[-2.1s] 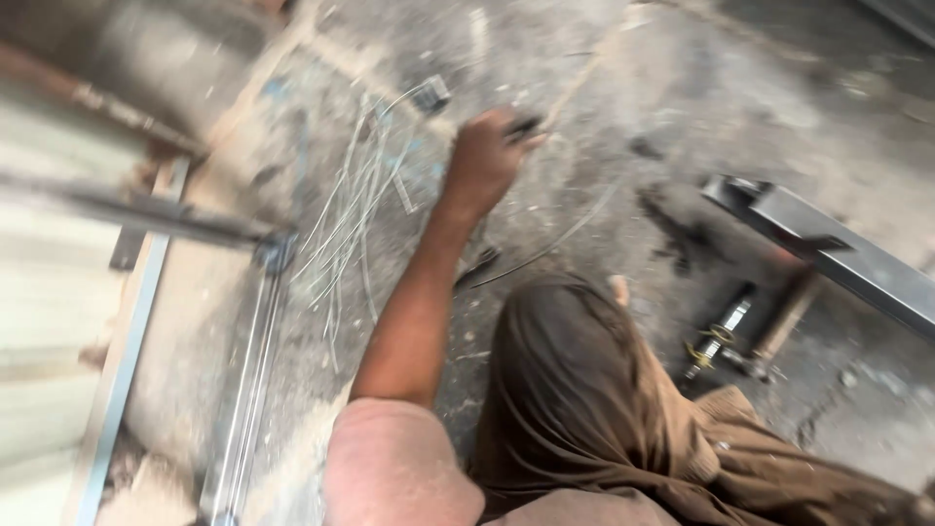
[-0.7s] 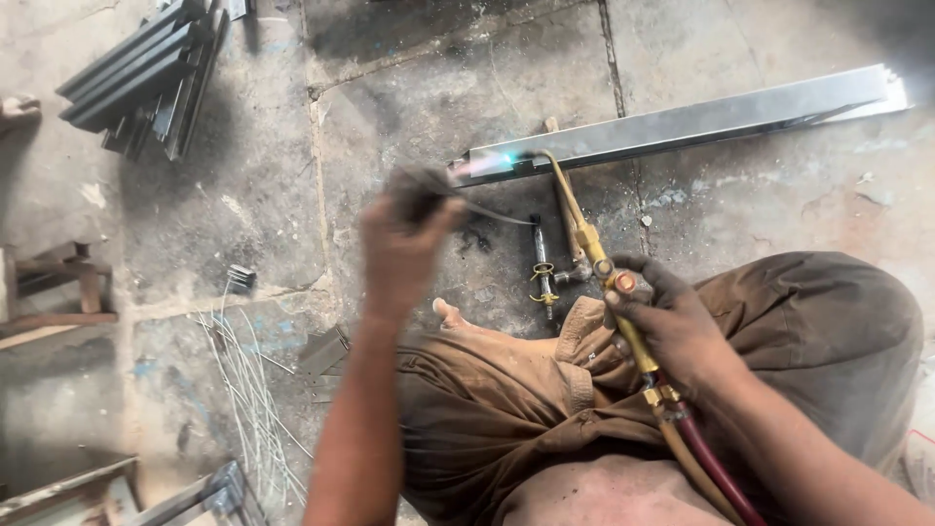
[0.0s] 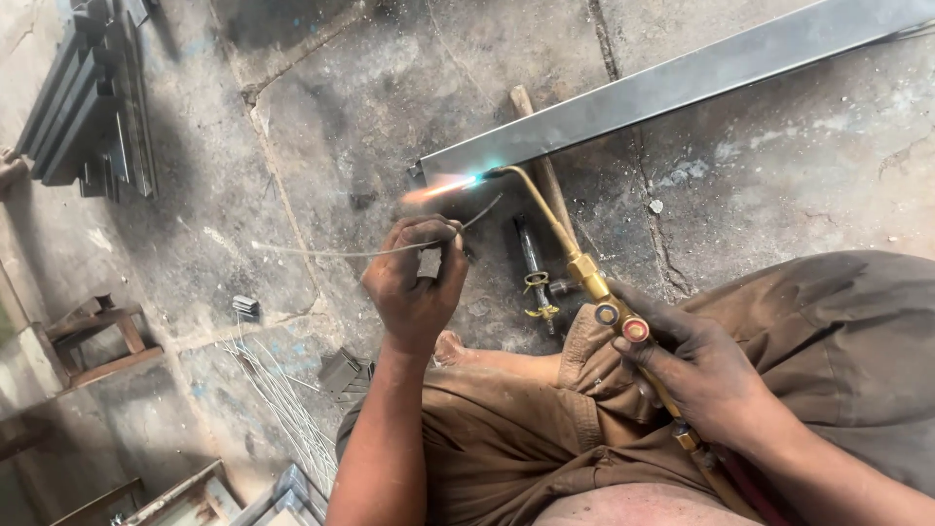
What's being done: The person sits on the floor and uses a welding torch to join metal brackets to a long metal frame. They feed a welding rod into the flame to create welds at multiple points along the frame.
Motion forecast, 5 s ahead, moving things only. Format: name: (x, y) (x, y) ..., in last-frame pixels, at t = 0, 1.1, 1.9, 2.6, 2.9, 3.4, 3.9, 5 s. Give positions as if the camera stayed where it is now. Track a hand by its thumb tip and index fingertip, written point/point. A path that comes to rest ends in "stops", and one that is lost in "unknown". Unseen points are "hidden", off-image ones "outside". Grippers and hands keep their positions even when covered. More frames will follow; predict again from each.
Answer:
brass welding torch: (587, 273) (586, 233) (585, 234) stops
thin welding rod: (387, 253) (503, 238) (499, 239) (506, 235) (509, 235) (512, 237) (517, 236) (526, 237)
left hand: (455, 234)/(449, 230) (502, 219)/(504, 202) (499, 216)/(499, 199) (503, 215)/(504, 199) (504, 216)/(506, 199) (506, 217)/(507, 200) (511, 216)/(513, 199) (515, 216)/(521, 198)
right hand: (624, 340)/(613, 287) (601, 293)/(600, 246) (604, 296)/(599, 248) (595, 295)/(599, 248) (596, 295)/(598, 249) stops

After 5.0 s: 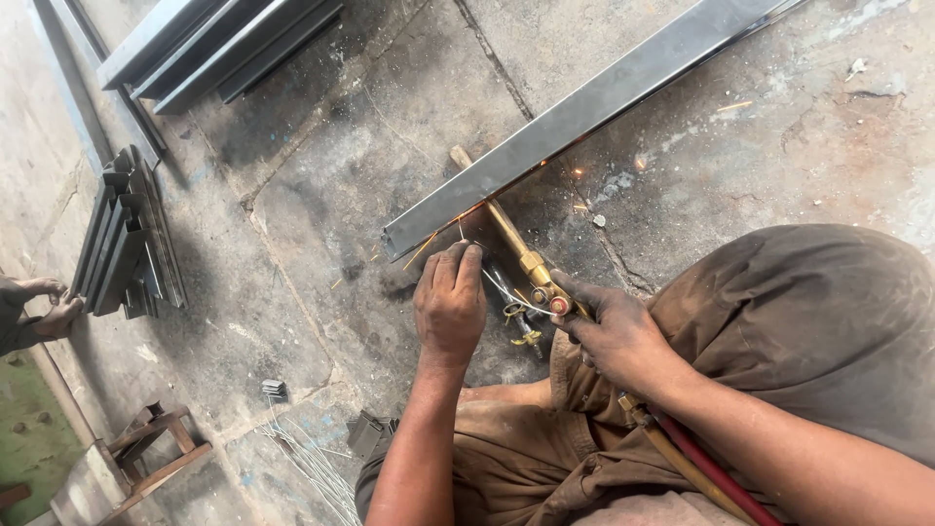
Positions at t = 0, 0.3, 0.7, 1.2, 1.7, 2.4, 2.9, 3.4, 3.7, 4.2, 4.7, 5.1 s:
brass welding torch: (535, 267) (534, 266) (535, 266) (536, 266) (551, 243) (595, 218) (539, 278) (541, 262) (542, 258) (543, 257) (544, 245) (543, 248)
thin welding rod: (488, 278) (487, 278) (509, 313) (447, 300) (324, 302) (308, 280) (340, 223) (382, 210) (382, 206) (382, 219) (384, 233) (386, 227)
left hand: (471, 261)/(472, 245) (474, 263)/(473, 248) (497, 287)/(501, 273) (461, 280)/(459, 274) (348, 293)/(340, 284) (351, 254)/(345, 255) (365, 226)/(362, 217) (397, 214)/(397, 211) (399, 215)/(401, 208) (399, 223)/(396, 218) (409, 223)/(404, 226) (409, 221)/(403, 222)
right hand: (560, 320)/(552, 277) (565, 319)/(556, 282) (561, 318)/(552, 280) (556, 314)/(553, 286) (576, 297)/(574, 260) (650, 281)/(627, 264) (588, 338)/(591, 304) (580, 320)/(585, 270) (584, 319)/(590, 270) (583, 318)/(590, 268) (582, 306)/(595, 256) (580, 306)/(589, 258)

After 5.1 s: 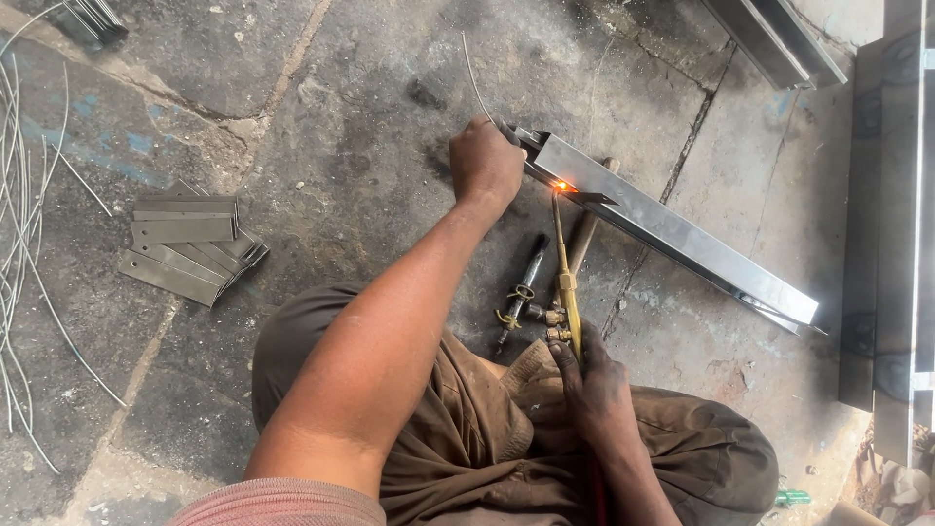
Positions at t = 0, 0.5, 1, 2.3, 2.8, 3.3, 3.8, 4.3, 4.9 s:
left hand: (517, 149)/(509, 142) (517, 148)/(512, 140) (517, 146)/(507, 137) (522, 149)/(515, 144) (522, 148)/(515, 143) (520, 146)/(512, 142) (501, 136)/(503, 136) stops

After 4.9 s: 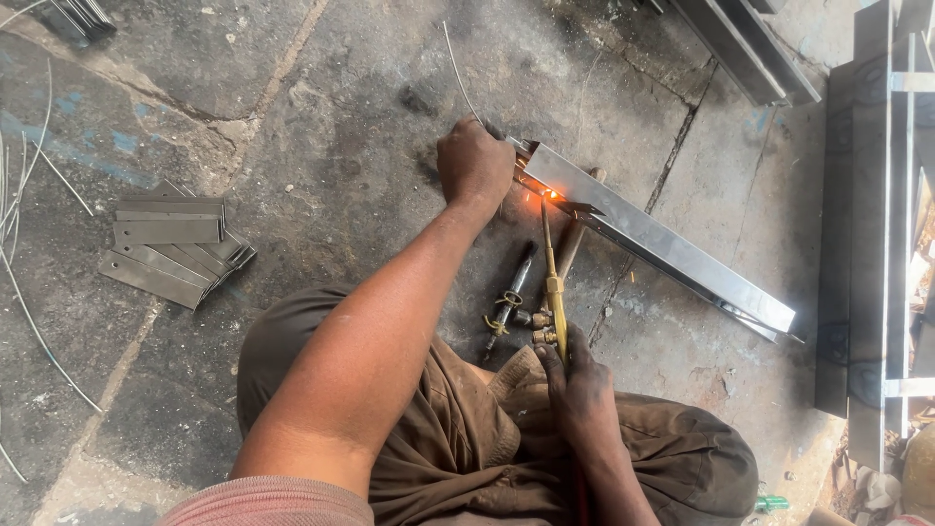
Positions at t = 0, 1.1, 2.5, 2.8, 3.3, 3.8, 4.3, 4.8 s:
brass welding torch: (555, 286) (683, 291) (614, 245) (606, 234) (585, 218) (649, 242) (643, 196) (628, 216)
thin welding rod: (481, 123) (520, 166) (473, 140) (477, 142) (469, 135) (460, 103) (533, 180) (623, 274)
long metal frame with brackets: (654, 240) (674, 253) (667, 244) (668, 232) (655, 227) stops
left hand: (488, 143)/(493, 141) (507, 183)/(525, 128) (471, 172)/(449, 166) (471, 170)/(451, 171) (465, 162)/(461, 166) (443, 126)/(435, 132) (606, 182)/(623, 169) (608, 258)/(623, 232)
right hand: (542, 346)/(564, 321) (641, 352)/(645, 327) (593, 283)/(613, 250) (581, 286)/(605, 246) (567, 277)/(583, 237) (618, 300)/(627, 299) (626, 265)/(645, 219) (614, 282)/(633, 236)

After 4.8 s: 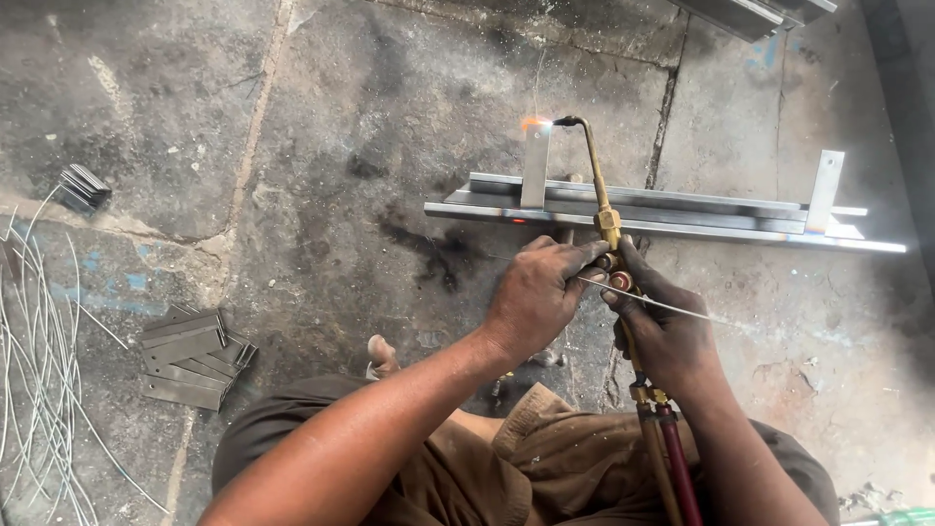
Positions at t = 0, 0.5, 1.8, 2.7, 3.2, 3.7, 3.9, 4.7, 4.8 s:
brass welding torch: (608, 222) (607, 222) (597, 217) (591, 212) (593, 214) (593, 214) (607, 215) (556, 274) (540, 242)
thin welding rod: (614, 289) (623, 288) (614, 278) (610, 270) (610, 270) (609, 272) (574, 247) (420, 140) (414, 134)
left hand: (592, 276)/(603, 243) (594, 277)/(602, 247) (587, 274)/(590, 246) (579, 266)/(583, 239) (583, 269)/(584, 240) (586, 268)/(586, 240) (579, 254)/(579, 233) (456, 138)/(454, 123) (446, 128)/(442, 113)
right hand: (608, 299)/(621, 241) (606, 295)/(620, 240) (599, 293)/(613, 240) (596, 286)/(606, 236) (598, 286)/(609, 237) (598, 285)/(608, 236) (611, 295)/(620, 241) (570, 348)/(569, 292) (547, 309)/(545, 254)

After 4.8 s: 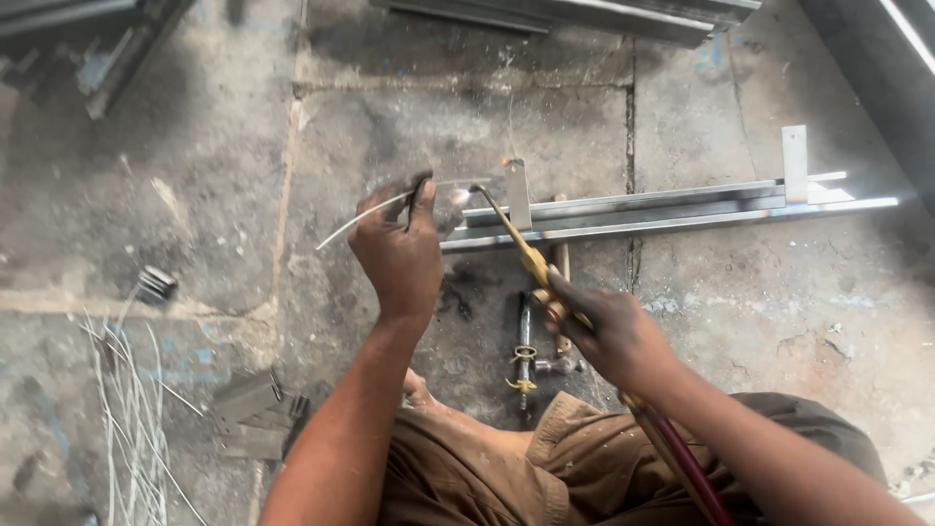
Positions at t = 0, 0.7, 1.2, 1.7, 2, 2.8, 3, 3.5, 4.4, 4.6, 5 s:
brass welding torch: (535, 263) (630, 308) stops
thin welding rod: (405, 194) (439, 207) (444, 204) stops
left hand: (429, 184)/(424, 173) (467, 201)/(461, 204) (468, 210)/(464, 211) (473, 211)/(468, 216) (475, 211)/(473, 215) stops
right hand: (553, 322)/(542, 273) (661, 375)/(651, 323) (648, 373)/(639, 319) (650, 374)/(643, 320) stops

